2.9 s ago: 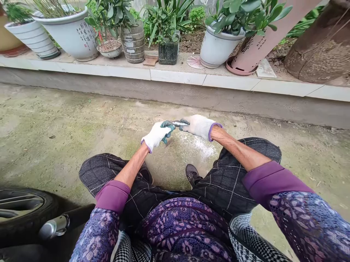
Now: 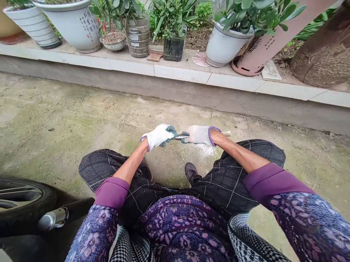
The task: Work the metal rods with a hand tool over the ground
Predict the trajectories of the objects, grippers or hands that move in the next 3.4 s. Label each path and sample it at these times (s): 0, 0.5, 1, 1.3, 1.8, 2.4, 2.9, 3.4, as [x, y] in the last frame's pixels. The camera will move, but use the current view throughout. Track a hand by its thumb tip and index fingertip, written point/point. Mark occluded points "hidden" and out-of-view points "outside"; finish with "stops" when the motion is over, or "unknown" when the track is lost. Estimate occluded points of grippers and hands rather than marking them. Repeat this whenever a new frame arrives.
wire-wrapped rod: [187, 121] [190, 125] [191, 131] [188, 123] [181, 126] [190, 135] [190, 122] [192, 133]
plain grey-brown rod: [164, 143] [165, 144] [164, 143] [163, 143] [161, 153] hidden hidden [165, 153]
left hand: [174, 137]/[175, 137] [174, 125]/[173, 127] [175, 132]/[176, 133] [174, 125]/[172, 127] [171, 119]/[170, 117] [172, 133]/[175, 132] [176, 131]/[178, 129] [174, 130]/[179, 118]

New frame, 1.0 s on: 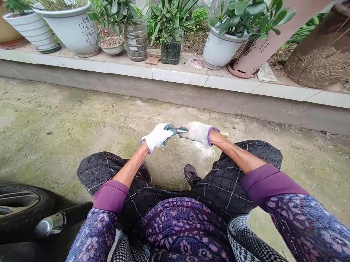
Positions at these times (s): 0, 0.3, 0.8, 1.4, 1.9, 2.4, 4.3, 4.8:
wire-wrapped rod: [190, 132] [187, 124] [180, 127] [189, 136] [189, 123] [191, 134] [187, 130] [189, 132]
plain grey-brown rod: [163, 145] [163, 145] [161, 154] hidden hidden [164, 154] [161, 153] [164, 149]
left hand: [175, 134]/[176, 135] [174, 127]/[171, 128] [170, 121]/[169, 118] [171, 135]/[174, 133] [175, 132]/[177, 131] [173, 132]/[178, 120] [175, 134]/[174, 135] [173, 125]/[172, 124]
right hand: [178, 128]/[176, 126] [177, 126]/[180, 127] [169, 124]/[170, 125] [182, 143]/[181, 143] [182, 128]/[183, 127] [182, 124]/[179, 132] [174, 132]/[174, 130] [174, 129]/[176, 134]

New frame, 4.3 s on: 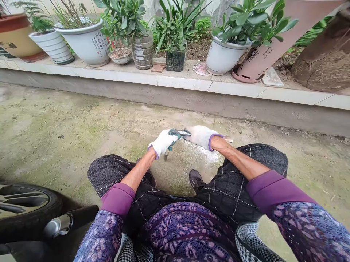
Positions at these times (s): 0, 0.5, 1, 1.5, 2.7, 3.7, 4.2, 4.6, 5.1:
wire-wrapped rod: [191, 135] [194, 137] [189, 121] [194, 137] [177, 117] [183, 128] [188, 118] [182, 130] [181, 127]
plain grey-brown rod: [166, 156] [169, 153] hidden hidden hidden hidden hidden hidden [163, 144]
left hand: [180, 139]/[178, 139] [177, 130]/[177, 128] [178, 113]/[175, 112] [180, 118]/[176, 120] [169, 108]/[166, 114] [168, 112]/[167, 114] [177, 114]/[177, 116] [174, 122]/[174, 121] [167, 117]/[170, 116]
right hand: [179, 136]/[178, 134] [179, 133]/[181, 138] [180, 124]/[178, 121] [186, 136]/[181, 134] [174, 120]/[172, 119] [167, 121]/[170, 125] [184, 120]/[182, 116] [180, 131]/[178, 129] [180, 129]/[178, 127]

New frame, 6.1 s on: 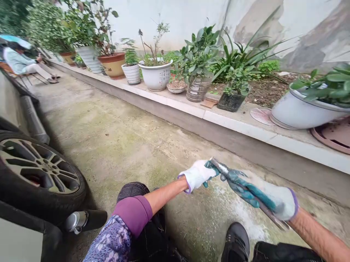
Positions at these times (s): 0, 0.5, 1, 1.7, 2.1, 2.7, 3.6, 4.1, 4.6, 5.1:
wire-wrapped rod: [246, 191] [254, 185] [242, 181] [256, 172] [239, 153] [244, 166] [196, 154] [189, 150] [200, 163] [190, 154]
plain grey-brown rod: hidden hidden [202, 194] [215, 177] [223, 186] [207, 177] [219, 175] [211, 199] stops
left hand: [216, 172]/[217, 173] [231, 168]/[230, 166] [228, 165]/[225, 164] [242, 155]/[235, 153] [240, 150]/[228, 150] [218, 147]/[217, 139] [218, 157]/[212, 155] [196, 156]/[195, 152] [212, 175]/[209, 171] [213, 150]/[211, 141]
right hand: [232, 177]/[226, 178] [240, 169]/[233, 176] [228, 174]/[227, 178] [251, 165]/[242, 173] [235, 155]/[233, 149] [235, 150]/[227, 153] [211, 154]/[209, 153] [215, 162]/[211, 165] [216, 159]/[217, 162] [223, 164]/[215, 165]

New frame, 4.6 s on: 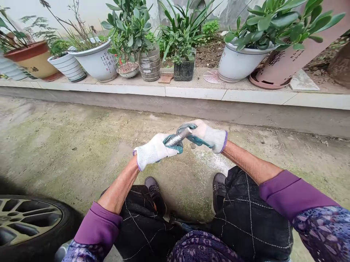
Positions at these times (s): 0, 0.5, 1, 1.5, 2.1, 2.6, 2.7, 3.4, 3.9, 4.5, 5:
wire-wrapped rod: [167, 145] [154, 141] [165, 140] [169, 142] [167, 138] [169, 132] [166, 131] [148, 138] [167, 136] [193, 165] [185, 153]
plain grey-brown rod: [186, 172] [184, 172] [189, 164] [193, 158] [186, 158] [182, 155] [181, 155] [216, 135] [207, 134] [205, 130] [201, 128]
left hand: [180, 151]/[177, 149] [170, 129]/[170, 120] [174, 144]/[175, 138] [181, 147]/[178, 141] [184, 136]/[184, 127] [188, 131]/[186, 123] [183, 128]/[181, 121] [156, 121]/[152, 123] [181, 133]/[176, 128] [204, 165]/[197, 163] [197, 154]/[193, 146]
right hand: [180, 135]/[182, 137] [184, 138]/[179, 142] [194, 146]/[192, 148] [188, 139]/[185, 141] [188, 137]/[184, 137] unknown

